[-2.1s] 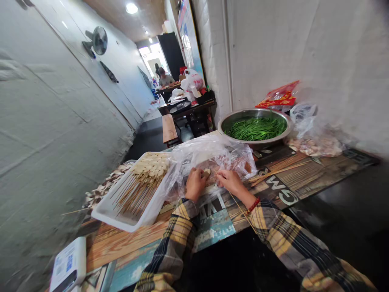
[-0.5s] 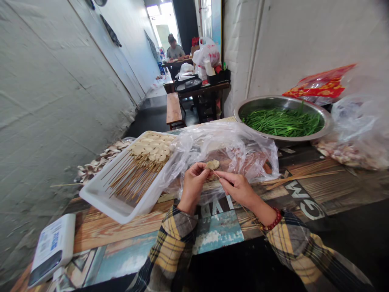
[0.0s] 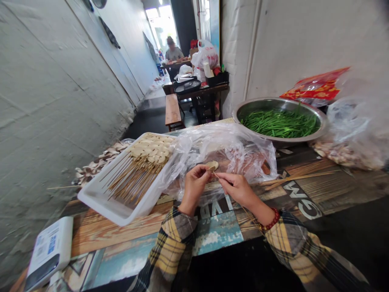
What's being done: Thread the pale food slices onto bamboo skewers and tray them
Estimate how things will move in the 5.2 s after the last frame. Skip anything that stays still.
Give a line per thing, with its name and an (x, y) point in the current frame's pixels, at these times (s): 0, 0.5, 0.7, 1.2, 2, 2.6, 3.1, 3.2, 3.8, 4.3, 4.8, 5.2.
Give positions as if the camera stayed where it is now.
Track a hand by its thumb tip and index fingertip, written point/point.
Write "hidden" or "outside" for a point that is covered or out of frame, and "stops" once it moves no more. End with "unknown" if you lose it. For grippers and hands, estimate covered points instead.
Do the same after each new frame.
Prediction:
bamboo skewer: (236, 201) (236, 200) (236, 201) (235, 204) (235, 202) (239, 214) (237, 212) (238, 213) (237, 204) (245, 206) (248, 209) (248, 210)
left hand: (214, 169)/(212, 172) (215, 171)/(213, 173) (214, 172)/(213, 172) (211, 171)/(209, 174) (212, 172)/(212, 175) (211, 173)/(212, 176) (210, 169)/(215, 174) (216, 173)/(217, 175) (210, 171)/(211, 175) (213, 180)/(216, 176) (214, 165)/(209, 166) (212, 162)/(209, 162)
right hand: (220, 180)/(212, 177) (220, 178)/(214, 180) (219, 179)/(213, 181) (218, 181)/(211, 180) (218, 180)/(214, 182) (215, 179)/(216, 185) (216, 176)/(217, 181) (216, 176)/(218, 182) (215, 179)/(208, 177) (226, 168)/(223, 168) stops

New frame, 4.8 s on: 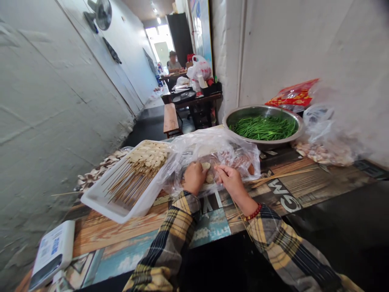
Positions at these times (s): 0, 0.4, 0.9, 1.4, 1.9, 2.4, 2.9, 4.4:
bamboo skewer: (235, 206) (236, 207) (237, 207) (237, 208) (226, 201) stops
pale round food slice: (206, 166) (209, 165) (211, 167) (209, 173) (207, 179) stops
pale round food slice: hidden hidden hidden (206, 164) (201, 168) stops
right hand: (217, 168)/(213, 169) (217, 168)/(213, 170) (218, 168)/(213, 170) (217, 169)/(212, 171) (210, 182)/(204, 180) (210, 184)/(204, 179) (210, 183)/(204, 178) (210, 182)/(206, 182)

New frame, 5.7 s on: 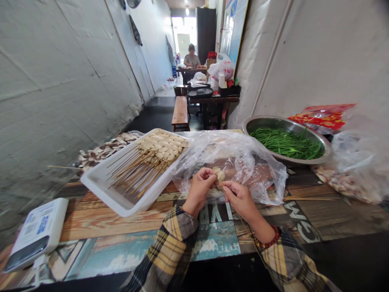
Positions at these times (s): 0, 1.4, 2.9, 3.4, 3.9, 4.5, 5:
bamboo skewer: (238, 213) (238, 217) (251, 214) (238, 209) stops
pale round food slice: (219, 184) (221, 185) (236, 173) (220, 183) stops
pale round food slice: (218, 174) (217, 174) (234, 169) (219, 180) (215, 183) stops
pale round food slice: hidden hidden (215, 165) (211, 169) stops
left hand: (219, 175)/(215, 176) (220, 172)/(221, 174) (217, 169)/(214, 168) (214, 172)/(210, 169) (208, 171)/(205, 170) (207, 171)/(205, 170) (211, 172)/(208, 172)
right hand: (223, 187)/(219, 189) (223, 188)/(222, 194) (238, 177)/(233, 183) (224, 188)/(223, 195) (221, 191)/(219, 197) stops

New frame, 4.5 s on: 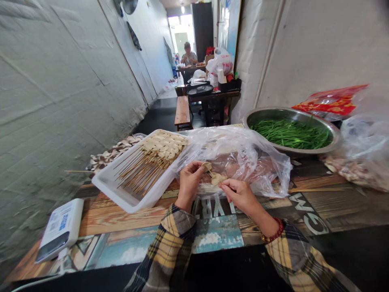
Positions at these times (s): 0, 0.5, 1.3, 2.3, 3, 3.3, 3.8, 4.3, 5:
bamboo skewer: (236, 203) (237, 202) (237, 205) (238, 203) (239, 203) (235, 200) (235, 200) (237, 199) (257, 215)
pale round food slice: (219, 181) (220, 180) (218, 182) (219, 181) (221, 180) (221, 181) (221, 181) (221, 179) (240, 187)
pale round food slice: (216, 178) (218, 178) (215, 180) (216, 179) (219, 176) (209, 172) (212, 173) (218, 177) (237, 182)
pale round food slice: (207, 166) (209, 167) (207, 169) (209, 169) (213, 170) (203, 167) (205, 167) (212, 171) (233, 179)
left hand: (207, 167)/(205, 166) (210, 168)/(207, 168) (205, 168)/(204, 169) (209, 169)/(207, 170) (215, 170)/(217, 170) (205, 165)/(207, 166) (208, 166)/(211, 168) (216, 170)/(220, 173) (219, 177)/(221, 177)
right hand: (222, 186)/(220, 192) (222, 185)/(221, 191) (221, 187)/(219, 192) (221, 185)/(220, 192) (221, 182)/(220, 189) (219, 187)/(219, 193) (221, 186)/(221, 192) (222, 183)/(222, 190) (244, 195)/(243, 202)

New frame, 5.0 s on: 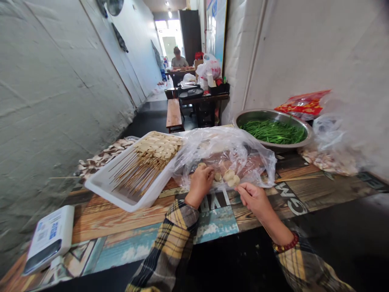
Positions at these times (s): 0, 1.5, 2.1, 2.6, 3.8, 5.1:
bamboo skewer: (249, 204) (239, 214) (234, 214) stops
pale round food slice: (234, 181) (225, 191) (221, 193) (222, 192) stops
pale round food slice: (230, 177) (222, 186) stops
pale round food slice: (227, 174) (220, 181) (217, 184) (218, 183) (218, 181) (217, 180)
pale round food slice: (202, 166) (202, 167) (206, 172) (209, 174) (207, 171) (205, 169)
left hand: (214, 174)/(216, 174) (204, 169)/(204, 167) (210, 172)/(210, 167) (210, 171)/(207, 170) (204, 168)/(206, 172) (204, 170)/(201, 170)
right hand: (237, 187)/(237, 194) (229, 198)/(228, 205) stops

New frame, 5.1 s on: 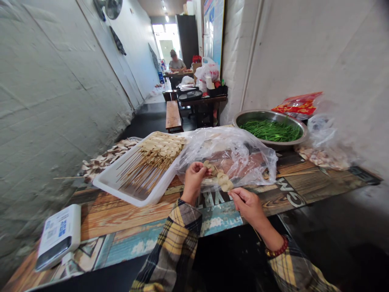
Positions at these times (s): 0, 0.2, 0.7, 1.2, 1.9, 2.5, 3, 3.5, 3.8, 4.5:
pale round food slice: (208, 165) (208, 165) (220, 174) (223, 174) (222, 172) (222, 173) (219, 176) stops
left hand: (208, 167)/(205, 167) (209, 166)/(207, 165) (204, 167)/(204, 166) (212, 170)/(213, 170) (208, 169)/(210, 169) (206, 164)/(204, 163) (209, 164)/(207, 164) (210, 165)/(208, 166) (212, 166)/(210, 166) (212, 166)/(212, 166)

